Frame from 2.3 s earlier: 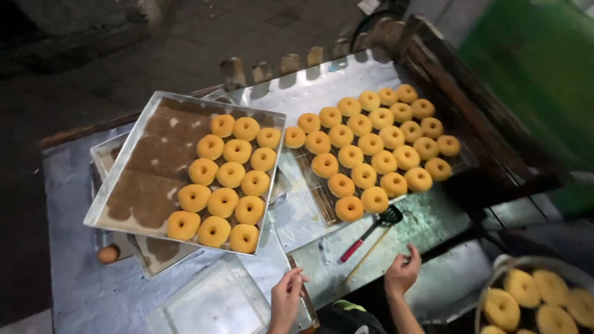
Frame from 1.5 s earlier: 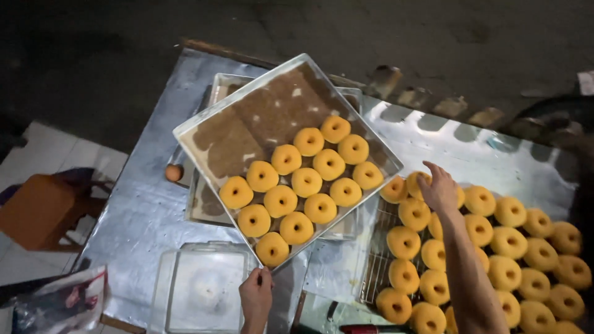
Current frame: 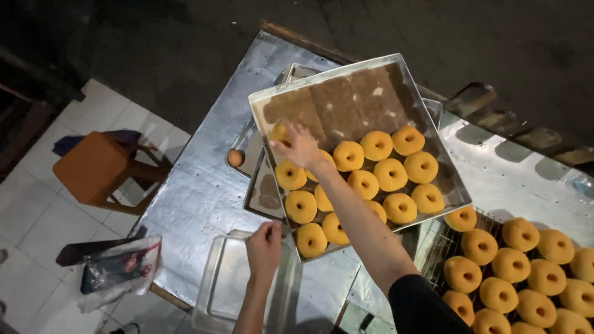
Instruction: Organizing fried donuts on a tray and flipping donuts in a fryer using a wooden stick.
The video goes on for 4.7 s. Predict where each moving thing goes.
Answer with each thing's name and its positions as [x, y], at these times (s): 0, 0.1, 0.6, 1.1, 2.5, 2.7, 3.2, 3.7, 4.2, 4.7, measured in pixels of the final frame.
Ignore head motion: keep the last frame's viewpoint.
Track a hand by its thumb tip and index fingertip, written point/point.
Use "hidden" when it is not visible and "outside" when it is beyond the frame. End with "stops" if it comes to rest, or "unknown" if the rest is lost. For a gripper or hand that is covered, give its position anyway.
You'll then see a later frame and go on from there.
fried donut: [279, 135] [282, 146] [289, 144] [286, 147] [276, 149] stops
fried donut: [479, 246] [479, 246] [479, 246] [494, 248] [311, 136] [312, 137] [309, 136] stops
fried donut: [462, 274] [462, 274] [462, 274] [462, 274] [459, 272] [479, 271] [357, 119] [338, 130] stops
fried donut: [458, 307] [458, 307] [458, 307] [458, 307] [458, 307] [458, 307] [458, 307] [458, 307] [455, 309] [494, 262]
left hand: [276, 226]/[281, 228] [274, 208]/[278, 206] [292, 144]/[282, 128] [284, 143]/[279, 129] [313, 135]/[312, 122] [309, 132]/[312, 118] [307, 134]/[310, 117] [297, 201]/[298, 185] [329, 270]/[339, 262] [313, 255]/[322, 247]
right hand: [272, 140]/[281, 121] [286, 150]/[296, 126] [488, 266]/[514, 247] [477, 251]/[506, 234] [440, 277]/[468, 256] [460, 267]/[493, 262] [344, 126]/[356, 105] [423, 260]/[443, 244] [436, 311]/[460, 296] [532, 271]/[505, 246]

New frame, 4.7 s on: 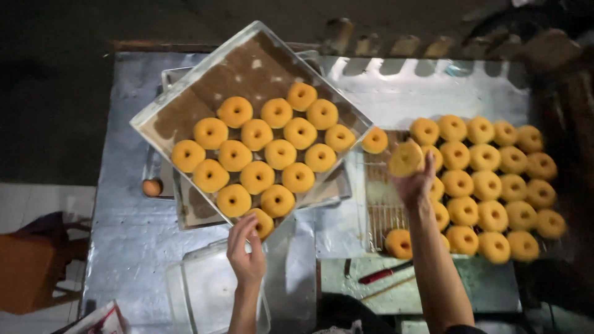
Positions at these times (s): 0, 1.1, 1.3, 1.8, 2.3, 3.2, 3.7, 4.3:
fried donut: [406, 160] [263, 93] stops
fried donut: [400, 243] [396, 245] [397, 246] [310, 96] [288, 81] stops
fried donut: [424, 131] [424, 131] [424, 131] [424, 131] [424, 131] [306, 71] [166, 118] [166, 118]
left hand: [252, 230]/[257, 220] [288, 246]/[295, 234] [299, 250]/[307, 240] [264, 225]/[273, 216] [256, 230]/[263, 220] [219, 233]/[227, 223] [200, 251]/[207, 240] [275, 237]/[269, 226]
right hand: [430, 152]/[407, 142] [383, 257]/[388, 225] [389, 259]/[389, 230] [302, 100]/[308, 77] [339, 86]/[346, 67] [293, 75]/[293, 62] [203, 129]/[205, 107] [416, 169]/[431, 144]

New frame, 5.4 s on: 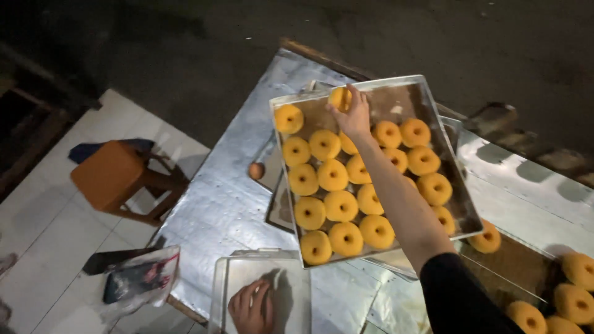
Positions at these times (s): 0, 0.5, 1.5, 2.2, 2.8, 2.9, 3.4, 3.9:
metal tray of fried donuts: [369, 172] [369, 172] [369, 172] [369, 172] [369, 172] [369, 172] [369, 172] [379, 188]
clear plastic container: [262, 295] [248, 286] [224, 250] stops
fried donut: [341, 98] [336, 116] stops
fried donut: [525, 318] [525, 318] [525, 318] [545, 310] [377, 110] [362, 117] [366, 117] [371, 119]
left hand: [264, 295]/[268, 283] [202, 316]/[196, 308] [313, 288]/[311, 274] [316, 284]/[314, 272] [333, 127]/[329, 118] [339, 114]/[333, 101] [334, 111]/[323, 100] [320, 154]/[311, 136]
right hand: [328, 104]/[348, 85] [426, 160]/[436, 147] [495, 261]/[487, 278] [527, 309]/[559, 301] [371, 115]/[383, 97] [362, 113]/[370, 102] [374, 107]/[377, 99] [462, 218]/[473, 203]

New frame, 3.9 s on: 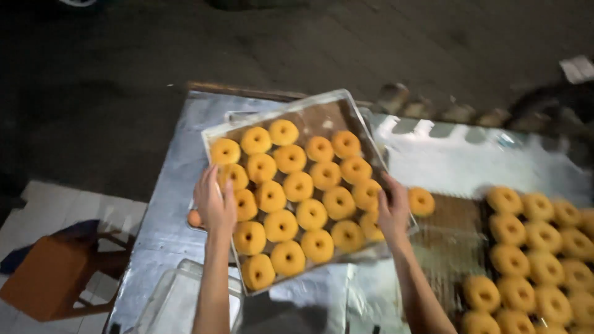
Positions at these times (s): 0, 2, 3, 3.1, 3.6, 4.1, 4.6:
fried donut: [482, 293] hidden [305, 121] stops
fried donut: [481, 324] hidden hidden hidden [477, 318] [492, 303] [354, 121]
left hand: [230, 181]/[217, 166] [266, 143]/[256, 120] [273, 169]/[263, 145] [270, 181]/[259, 160] outside [285, 322]/[289, 312] [271, 298]/[274, 288]

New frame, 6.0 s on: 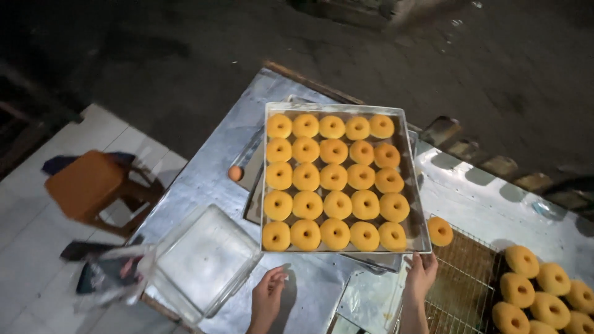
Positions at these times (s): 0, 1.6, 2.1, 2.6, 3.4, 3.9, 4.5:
metal tray of fried donuts: [340, 180] hidden hidden [342, 163] [320, 184] [45, 200] outside
left hand: [281, 278]/[283, 270] outside/[235, 331] outside [263, 328]/[261, 310] [191, 261]/[212, 273] outside outside

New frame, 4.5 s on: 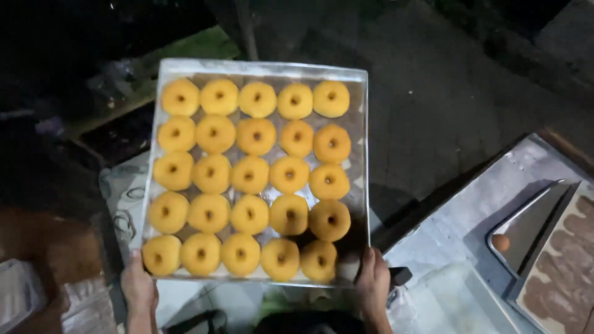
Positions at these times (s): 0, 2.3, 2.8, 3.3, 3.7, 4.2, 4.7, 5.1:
metal tray of fried donuts: [257, 173] [370, 186] stops
metal tray with oil-stained paper: [566, 269] [566, 269] [566, 269] [566, 269] [566, 269] outside outside outside
left hand: [141, 248]/[150, 250] [253, 215]/[255, 215] unknown
right hand: [372, 246]/[362, 261] [315, 245]/[316, 243] outside outside outside outside outside outside

